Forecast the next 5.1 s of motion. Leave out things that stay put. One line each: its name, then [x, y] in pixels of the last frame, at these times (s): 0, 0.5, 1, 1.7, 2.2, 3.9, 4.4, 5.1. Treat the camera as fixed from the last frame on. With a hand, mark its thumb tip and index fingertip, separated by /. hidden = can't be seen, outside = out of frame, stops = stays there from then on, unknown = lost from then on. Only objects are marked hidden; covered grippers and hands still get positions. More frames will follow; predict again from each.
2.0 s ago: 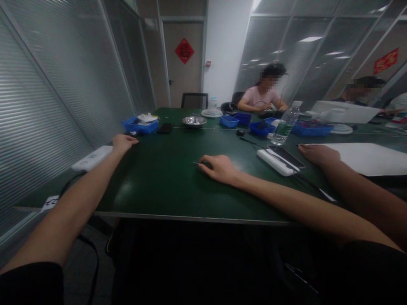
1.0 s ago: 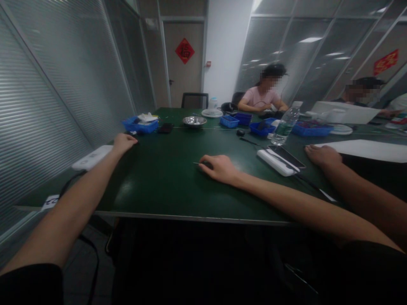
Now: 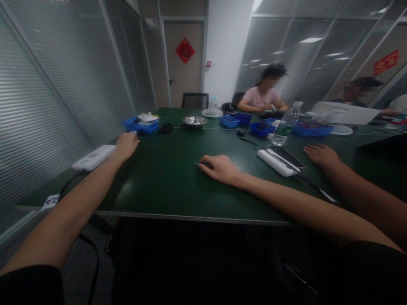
small black and green electronic component: hidden hidden hidden hidden [137, 138] [249, 282] [221, 208] [205, 167]

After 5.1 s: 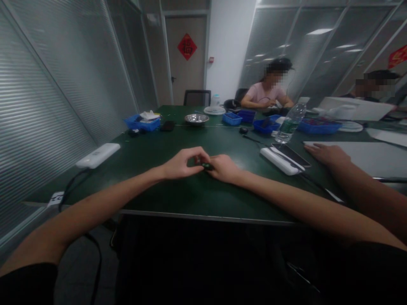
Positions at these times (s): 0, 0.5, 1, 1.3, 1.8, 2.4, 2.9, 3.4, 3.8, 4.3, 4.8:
small screwdriver: [207, 162] [209, 160] [206, 163] [206, 163] [206, 163] [204, 164] [207, 157] stops
small black and green electronic component: [206, 166] [193, 160] [194, 162] [195, 163] [197, 161] [195, 163] [191, 162] [198, 163] [166, 143] [140, 141] [138, 141]
left hand: [204, 171]/[211, 166] [192, 163]/[196, 159] [192, 162]/[196, 160] [194, 164]/[197, 162] [195, 164]/[200, 163] [197, 168]/[200, 165] [191, 167]/[195, 161] [197, 166]/[203, 163] [165, 147]/[168, 143] [140, 144]/[142, 140] [137, 141]/[139, 140]
right hand: [205, 170]/[202, 166] [206, 162]/[203, 160] [204, 165]/[199, 162] [204, 165]/[199, 162] [203, 166]/[200, 162] [202, 166]/[197, 164] [205, 158]/[203, 154] [206, 154]/[204, 150] [206, 154]/[204, 151] stops

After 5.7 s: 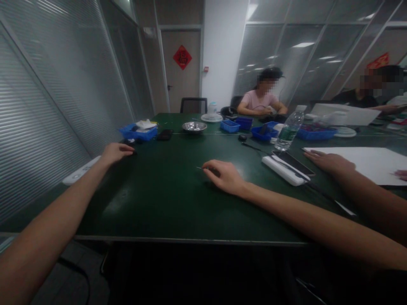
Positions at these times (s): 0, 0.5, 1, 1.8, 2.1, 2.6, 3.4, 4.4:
small black and green electronic component: [134, 152] [133, 153] [133, 153] [133, 152] [133, 153] [134, 152] [189, 176] [196, 175]

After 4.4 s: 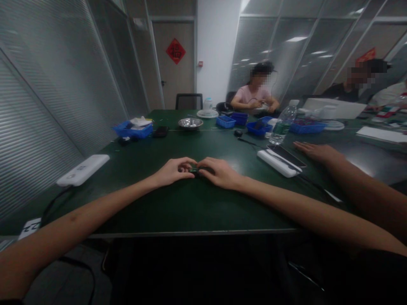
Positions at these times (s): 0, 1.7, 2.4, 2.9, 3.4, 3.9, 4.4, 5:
small black and green electronic component: [193, 170] hidden [129, 146] [129, 146] [132, 150] [189, 173] stops
right hand: [202, 173]/[197, 170] [206, 164]/[204, 164] [206, 165]/[203, 165] [205, 165]/[203, 165] [205, 166]/[203, 166] [203, 174]/[201, 170] stops

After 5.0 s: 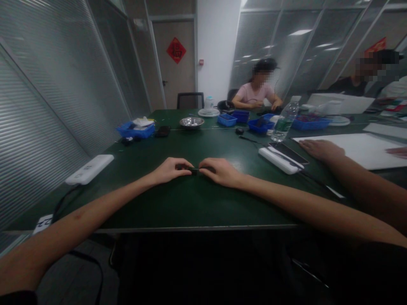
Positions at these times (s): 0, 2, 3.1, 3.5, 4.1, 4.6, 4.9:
small screwdriver: [204, 169] [209, 162] [205, 169] [204, 170] [204, 171] [207, 165] [206, 168]
small black and green electronic component: [193, 171] [140, 149] [190, 170] [191, 172] [195, 174] [194, 173] [191, 169]
left hand: [191, 173]/[194, 169] [141, 150]/[141, 148] [189, 172]/[192, 169] [190, 173]/[194, 170] [192, 174]/[196, 171] [194, 174]/[197, 161] [190, 170]/[192, 168]
right hand: [202, 171]/[199, 169] [206, 163]/[206, 163] [203, 171]/[202, 170] [203, 173]/[201, 171] [202, 175]/[199, 173] [204, 167]/[203, 166] [205, 170]/[203, 169]

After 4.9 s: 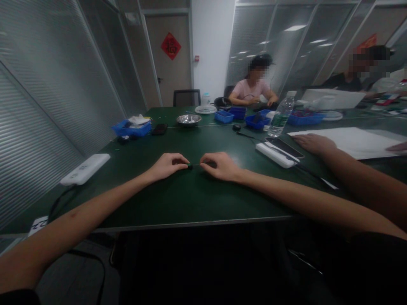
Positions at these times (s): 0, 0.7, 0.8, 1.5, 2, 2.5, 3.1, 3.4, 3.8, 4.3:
small black and green electronic component: [189, 166] [192, 168] [192, 168] [194, 169] [193, 169] [175, 154] [154, 150] [153, 151] [176, 160] [189, 169]
left hand: [188, 167]/[190, 165] [190, 169]/[193, 167] [190, 169]/[193, 168] [192, 173]/[195, 161] [191, 172]/[196, 167] [175, 156]/[178, 152] [156, 152]/[156, 148] [154, 153]/[153, 150] [174, 161]/[176, 158] [187, 171]/[191, 168]

